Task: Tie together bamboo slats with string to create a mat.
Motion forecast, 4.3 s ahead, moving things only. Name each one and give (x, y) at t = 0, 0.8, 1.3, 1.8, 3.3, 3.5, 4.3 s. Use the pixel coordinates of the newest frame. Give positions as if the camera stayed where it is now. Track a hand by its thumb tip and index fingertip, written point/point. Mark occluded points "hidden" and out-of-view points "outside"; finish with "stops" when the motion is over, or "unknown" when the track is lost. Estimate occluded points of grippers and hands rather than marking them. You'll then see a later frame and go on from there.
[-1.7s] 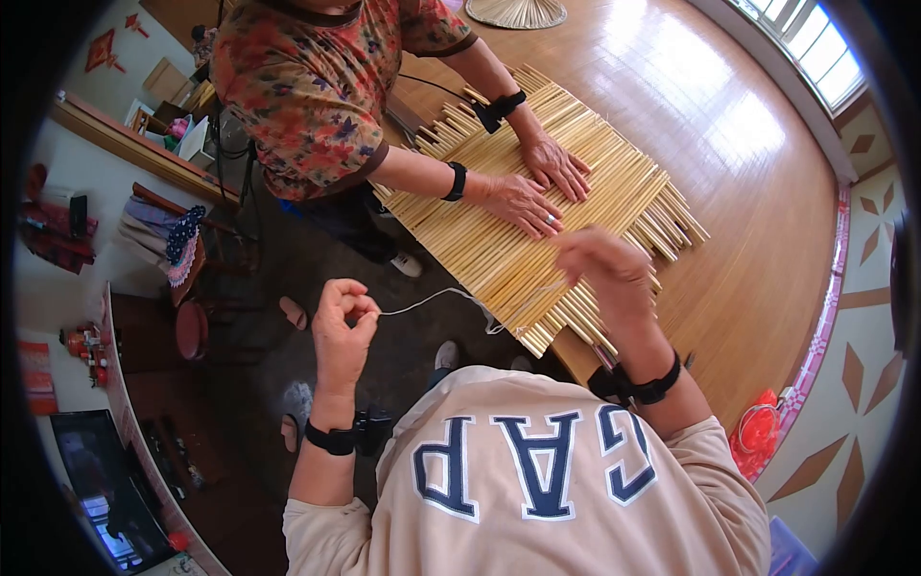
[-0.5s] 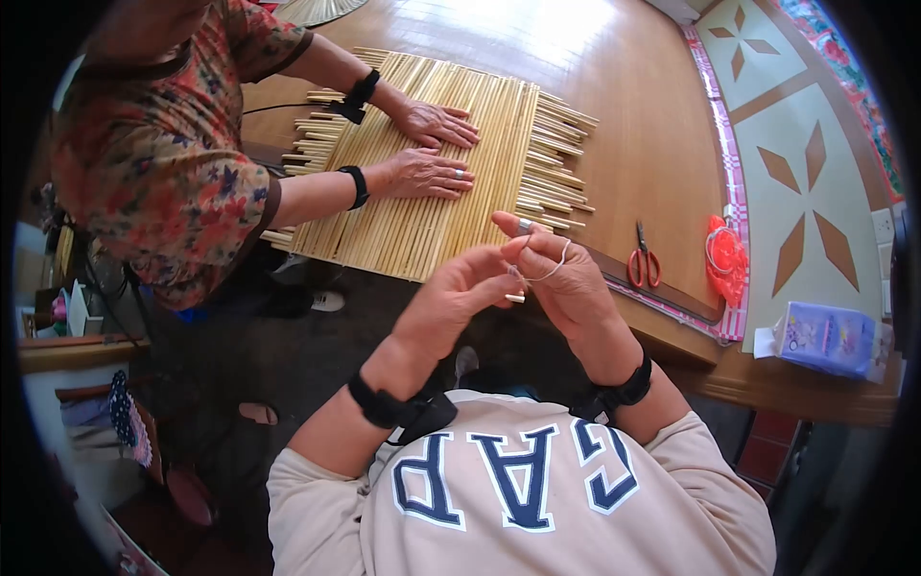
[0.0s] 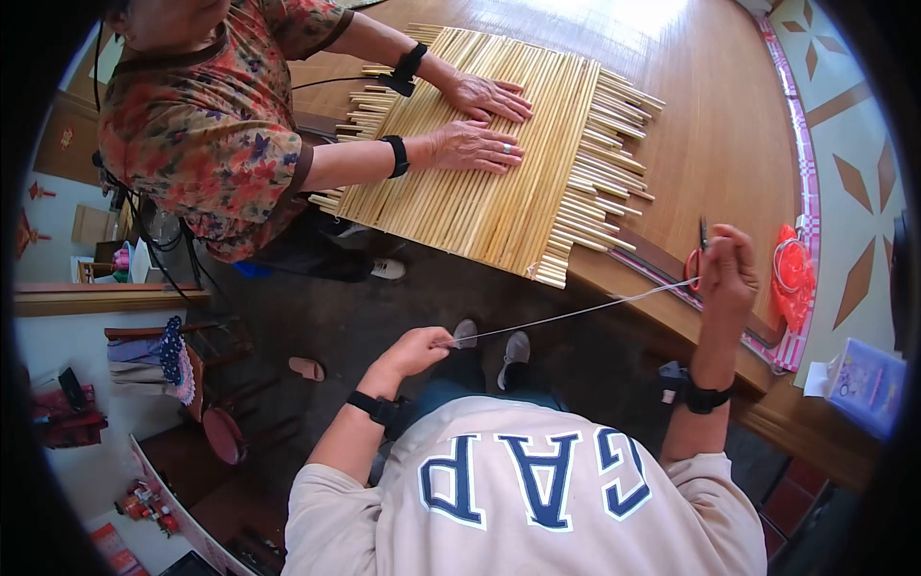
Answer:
left hand: (447, 349)/(452, 341) (409, 227)/(414, 231) (413, 230)/(419, 232) (416, 233)/(420, 233) (419, 235)/(423, 232) stops
right hand: (722, 239)/(716, 231) (446, 266)/(445, 270) (443, 250)/(441, 252) (446, 252)/(447, 248) (449, 257)/(449, 247) (446, 256)/(445, 246) (446, 250)/(446, 241)

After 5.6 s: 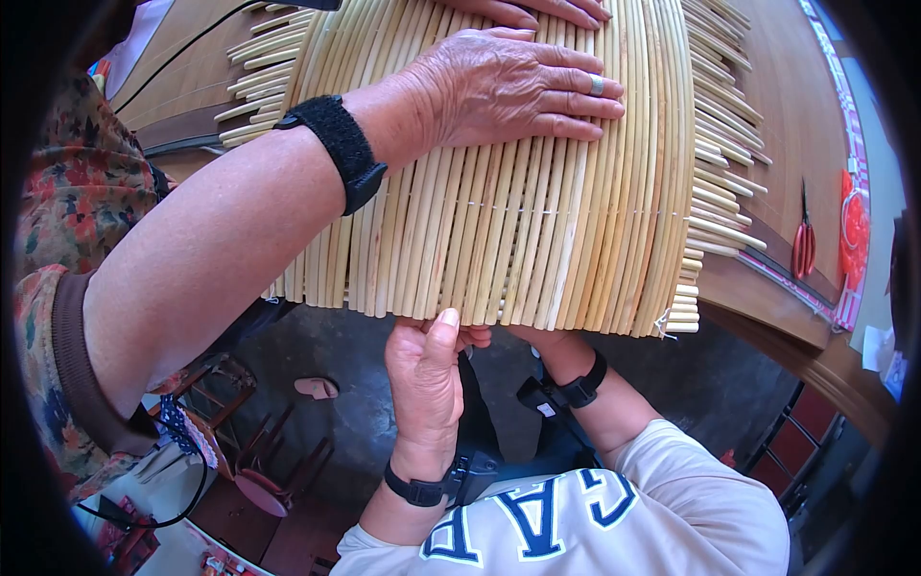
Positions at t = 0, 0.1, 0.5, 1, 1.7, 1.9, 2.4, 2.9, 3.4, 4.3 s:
left hand: (450, 312)/(454, 295) (450, 318)/(454, 300) (479, 201)/(478, 192) (451, 312)/(451, 296) (450, 321)/(444, 298) (449, 316)/(442, 291) (444, 309)/(435, 286) (448, 302)/(453, 291) (443, 311)/(450, 297) (441, 306)/(447, 305)
right hand: (486, 287)/(486, 261) (486, 287)/(486, 261) (484, 290)/(483, 261) (481, 296)/(483, 262) (477, 300)/(471, 301) (477, 303)/(474, 291) (563, 394)/(560, 372) (454, 307)/(448, 299) (471, 354)/(474, 359) unknown

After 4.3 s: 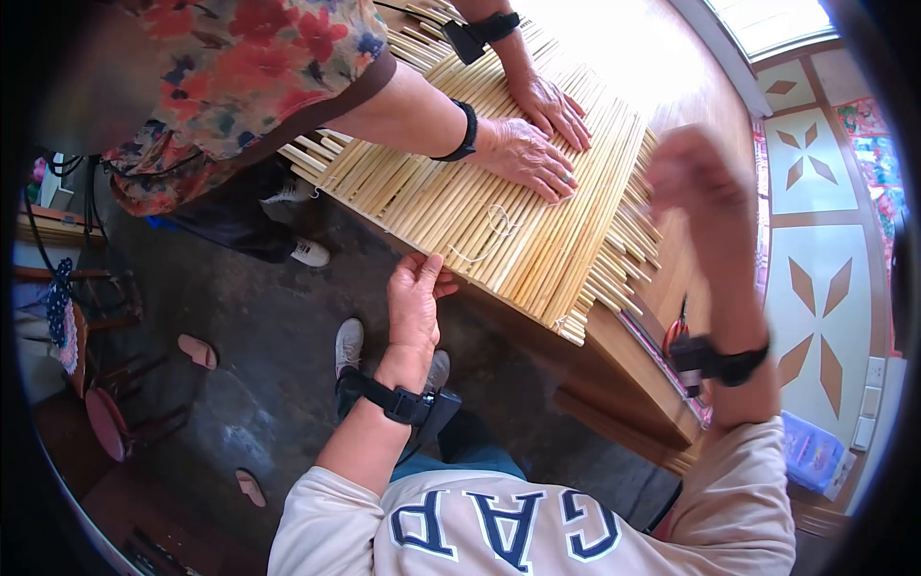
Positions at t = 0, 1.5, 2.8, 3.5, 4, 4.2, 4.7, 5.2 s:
white string: (497, 230) (481, 250) (471, 252) (468, 252) (469, 251) (469, 250) (469, 249) (453, 246)
right hand: (721, 148)/(715, 137) (505, 226)/(504, 224) (486, 250)/(491, 243) (487, 245)/(497, 242) (488, 246)/(501, 241) (488, 245)/(498, 242) (488, 244)/(498, 240) (482, 260)/(486, 251)

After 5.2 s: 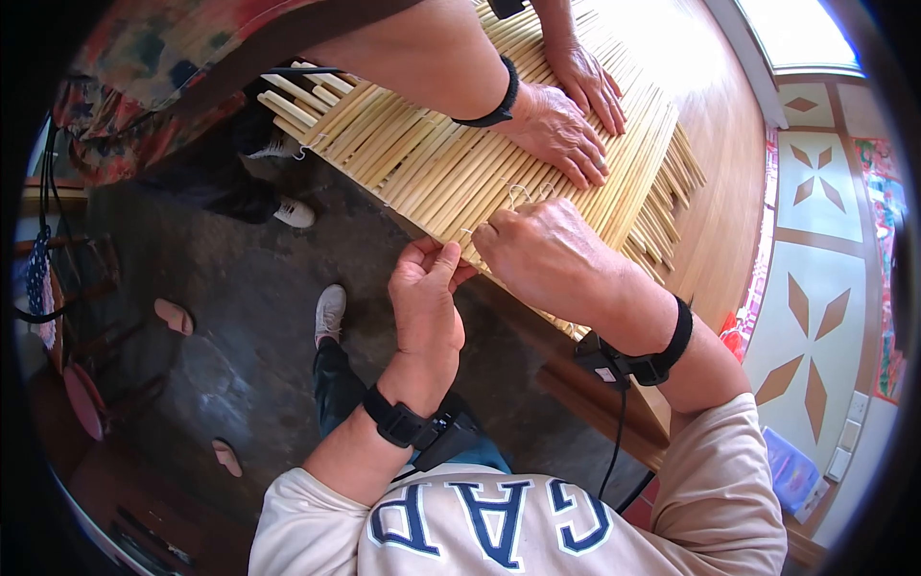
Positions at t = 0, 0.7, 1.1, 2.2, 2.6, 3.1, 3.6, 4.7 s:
right hand: (505, 256)/(511, 244) (505, 255)/(506, 243) (498, 243)/(504, 235) (488, 244)/(495, 229) (484, 245)/(491, 231) (489, 238)/(495, 223) (491, 245)/(499, 229) (478, 247)/(488, 235)

